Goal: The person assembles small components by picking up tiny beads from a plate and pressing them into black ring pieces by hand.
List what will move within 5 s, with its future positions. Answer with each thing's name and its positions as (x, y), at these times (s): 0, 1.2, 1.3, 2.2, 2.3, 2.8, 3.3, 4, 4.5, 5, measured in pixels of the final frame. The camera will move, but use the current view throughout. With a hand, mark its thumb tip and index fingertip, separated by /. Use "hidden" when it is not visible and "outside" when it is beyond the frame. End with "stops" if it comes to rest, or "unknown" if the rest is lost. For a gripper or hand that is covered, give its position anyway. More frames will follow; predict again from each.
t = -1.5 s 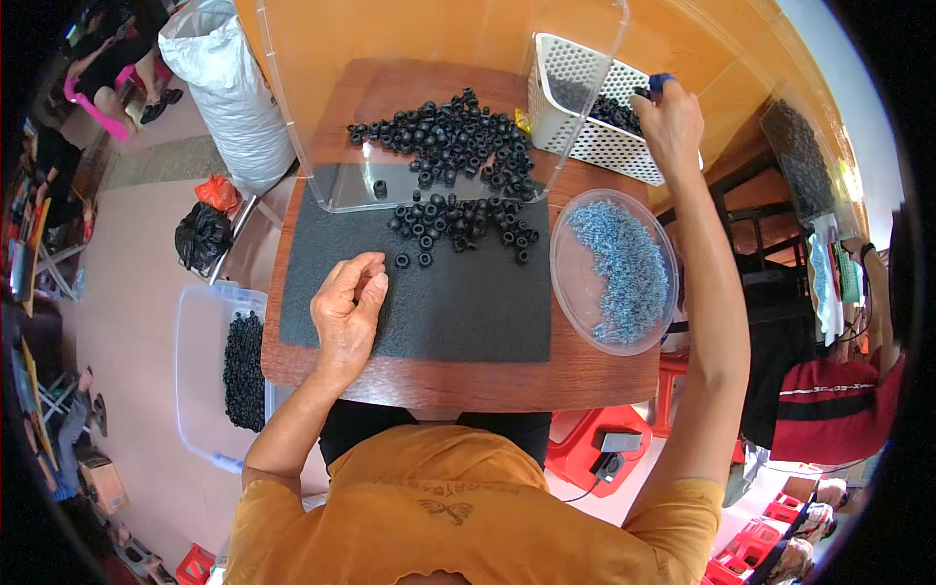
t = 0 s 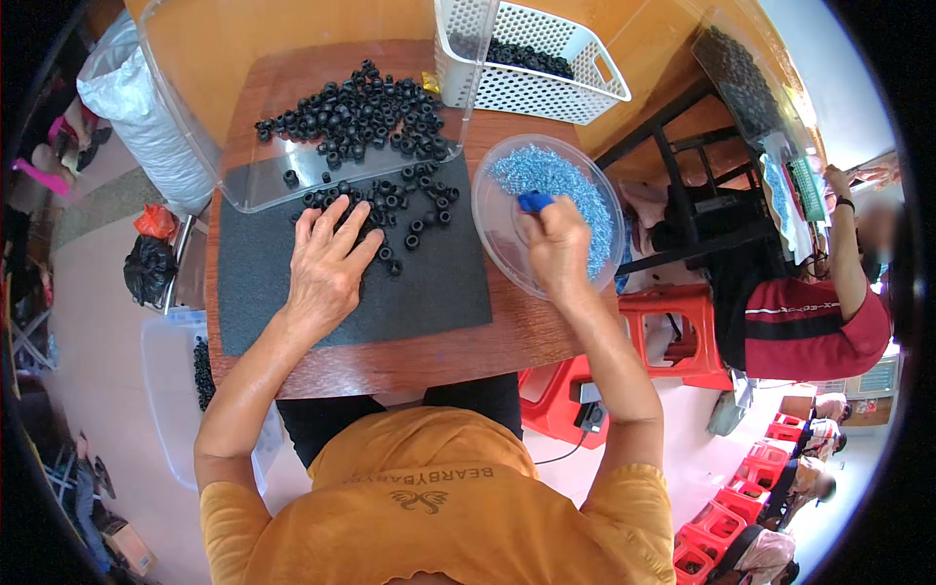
black plastic ring: (393, 268) (393, 268) (393, 268) (390, 270) (390, 273) (388, 289) (396, 303) (397, 309) (398, 307) (390, 307)
left hand: (360, 253)/(373, 233) (385, 323)/(388, 304) (384, 321)/(389, 303) (390, 285)/(383, 265) (398, 278)/(387, 261) (379, 279)/(383, 272) (389, 295)/(398, 285) (388, 298)/(400, 290) (387, 298)/(402, 289) (393, 305)/(403, 296)
right hand: (522, 218)/(527, 208) (543, 236)/(546, 227) (541, 237)/(547, 230) (502, 246)/(512, 244) (502, 241)/(513, 240) (452, 291)/(462, 281) (414, 304)/(432, 303) (417, 311)/(430, 298) (419, 309)/(416, 288) (416, 313)/(407, 296)

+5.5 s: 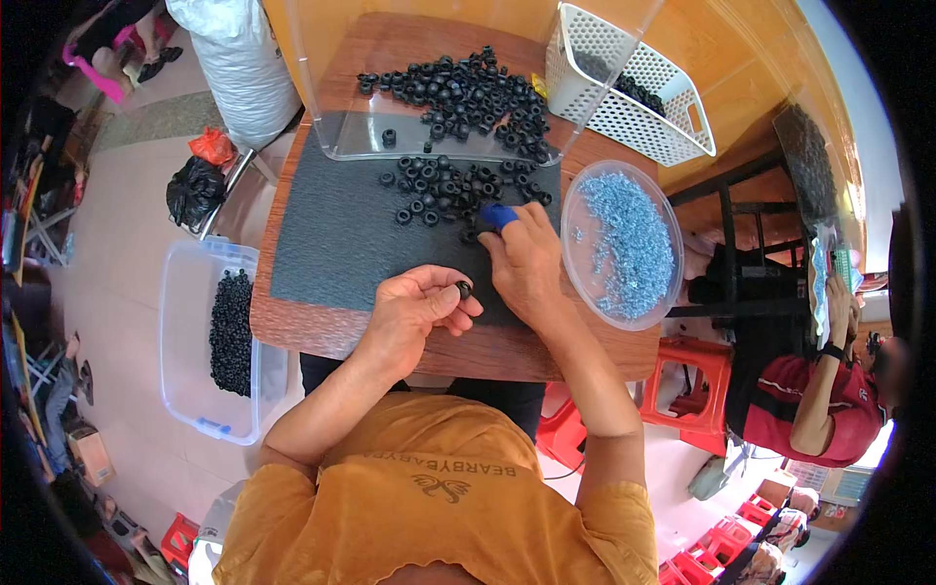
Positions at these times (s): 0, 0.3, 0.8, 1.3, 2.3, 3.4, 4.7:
black plastic ring: (464, 290) (455, 281) (453, 279) (455, 269) (460, 282) (482, 309) (487, 319)
left hand: (456, 286)/(466, 282) (445, 277)/(455, 274) (442, 277)/(453, 271) (446, 268)/(457, 262) (457, 285)/(458, 269) (475, 310)/(481, 297) (477, 317)/(487, 305)
right hand: (490, 235)/(491, 219) (484, 229)/(488, 217) (461, 223)/(472, 223) (475, 285)/(486, 270) (469, 309)/(483, 297) (503, 313)/(507, 295) (501, 315)/(505, 302)

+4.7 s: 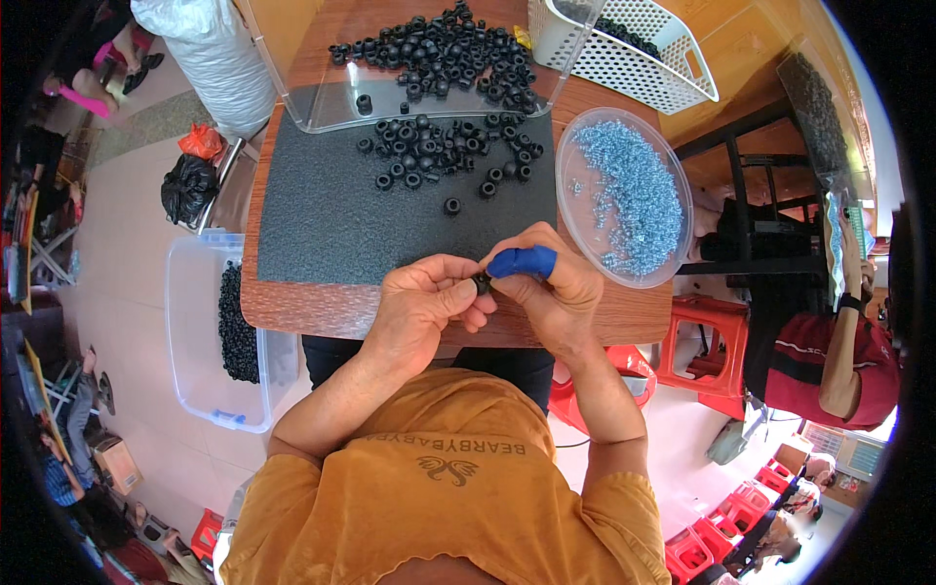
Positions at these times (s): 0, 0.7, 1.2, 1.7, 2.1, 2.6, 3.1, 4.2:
black plastic ring: (481, 282) (479, 285) (480, 279) (480, 268) (477, 270) (474, 272) hidden (467, 265)
left hand: (470, 280)/(481, 268) (470, 282)/(478, 270) (471, 276)/(480, 265) (470, 265)/(476, 268) (466, 258)/(472, 264) (465, 266)/(481, 288) (465, 263)/(479, 278) (460, 269)/(470, 262)
right hand: (496, 277)/(497, 262) (491, 282)/(493, 267) (489, 283)/(494, 268) (479, 293)/(500, 249) (473, 290)/(487, 267) (481, 297)/(494, 285) (484, 300)/(493, 286) (487, 289)/(499, 282)

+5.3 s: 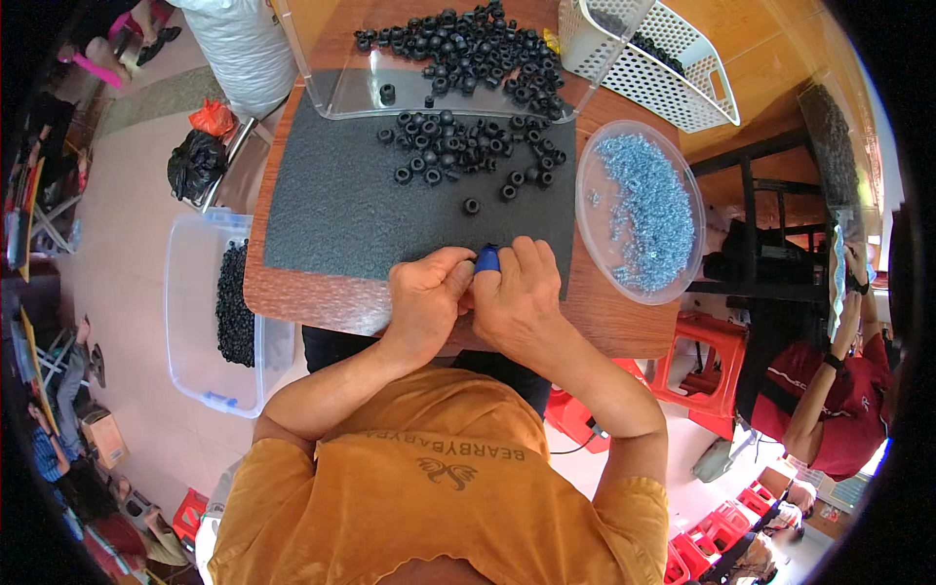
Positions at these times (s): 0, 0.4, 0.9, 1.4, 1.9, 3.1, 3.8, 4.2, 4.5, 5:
black plastic ring: (471, 206) (471, 206) (471, 206) (471, 206) hidden (464, 249) (459, 244) (458, 239) (443, 219) hidden
left hand: (469, 262)/(478, 262) (475, 261)/(484, 274) (480, 265)/(482, 286) (476, 262)/(478, 289) (476, 223)/(480, 206) (468, 255)/(465, 238) (464, 247)/(460, 235) (454, 226)/(460, 216) (449, 222)/(448, 212) (479, 212)/(485, 207)
right hand: (481, 291)/(495, 289) (477, 289)/(497, 286) (484, 287)/(512, 288) (477, 286)/(503, 292) (662, 71)/(686, 99) (602, 199)/(614, 190) (590, 202)/(595, 194) (510, 202)/(515, 191) (522, 223)/(534, 216) (523, 220)/(536, 215)

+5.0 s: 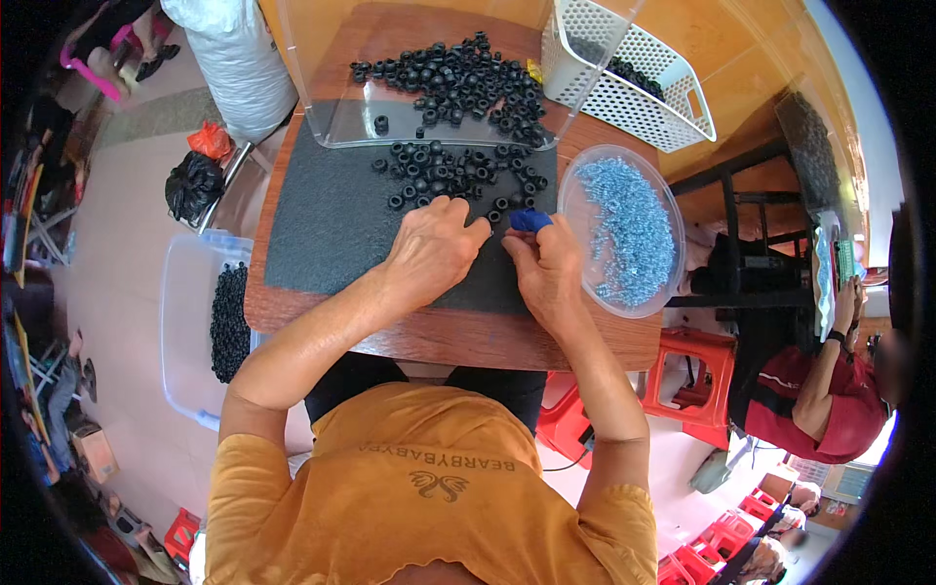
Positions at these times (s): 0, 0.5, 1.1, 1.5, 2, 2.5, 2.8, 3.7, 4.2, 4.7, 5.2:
black plastic ring: hidden hidden hidden hidden hidden hidden hidden (452, 241) (450, 252) (448, 264) (458, 281)
pinch of tiny metal springs: (483, 234) (484, 235) (485, 234) (481, 226) (484, 224) (492, 228) (487, 230) (502, 241) (499, 251) (473, 268) hidden
left hand: (468, 236)/(473, 231) (463, 244)/(471, 229) (469, 239)/(470, 232) (465, 225)/(466, 221) (472, 229)/(477, 202) (461, 212)/(474, 192) (477, 233)/(482, 208) (433, 224)/(446, 206) (450, 248)/(455, 237) (441, 257)/(454, 249) (449, 287)/(459, 265)
right hand: (509, 243)/(521, 237) (508, 242)/(520, 235) (495, 248)/(508, 234) (485, 238)/(494, 212) (493, 227)/(497, 215) (508, 218)/(503, 211) (498, 222)/(494, 213) (509, 245)/(522, 231) (508, 255)/(520, 239) (485, 273)/(498, 249) (471, 284)/(485, 261)

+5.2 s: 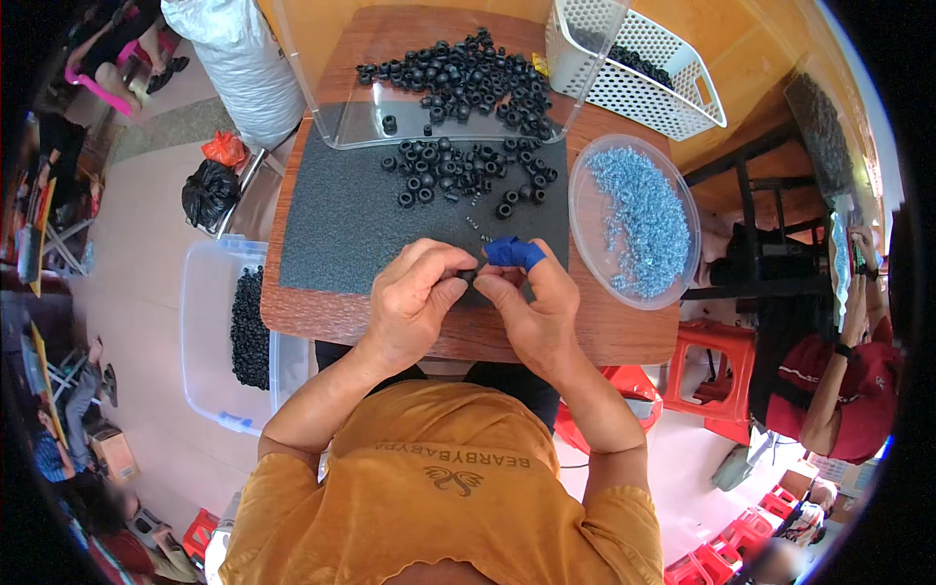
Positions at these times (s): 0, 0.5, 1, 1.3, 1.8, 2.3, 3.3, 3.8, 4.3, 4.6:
black plastic ring: (468, 276) (464, 290) (454, 277) (433, 268) (425, 262) (442, 266) (479, 272) (478, 275) (480, 280) (483, 285)
left hand: (460, 283)/(468, 261) (466, 297)/(470, 273) (450, 278)/(456, 258) (428, 271)/(438, 255) (415, 261)/(426, 251) (437, 250)/(438, 239) (475, 278)/(482, 258) (477, 281)/(484, 262) (483, 285)/(491, 268) (485, 287)/(494, 273)
right hand: (482, 279)/(494, 255) (477, 283)/(482, 279) (467, 270)/(472, 271) (469, 214)/(476, 205) (453, 214)/(454, 205) (457, 286)/(465, 273) (508, 274)/(516, 254) (504, 286)/(507, 258) (506, 286)/(511, 259) (506, 291)/(512, 267)

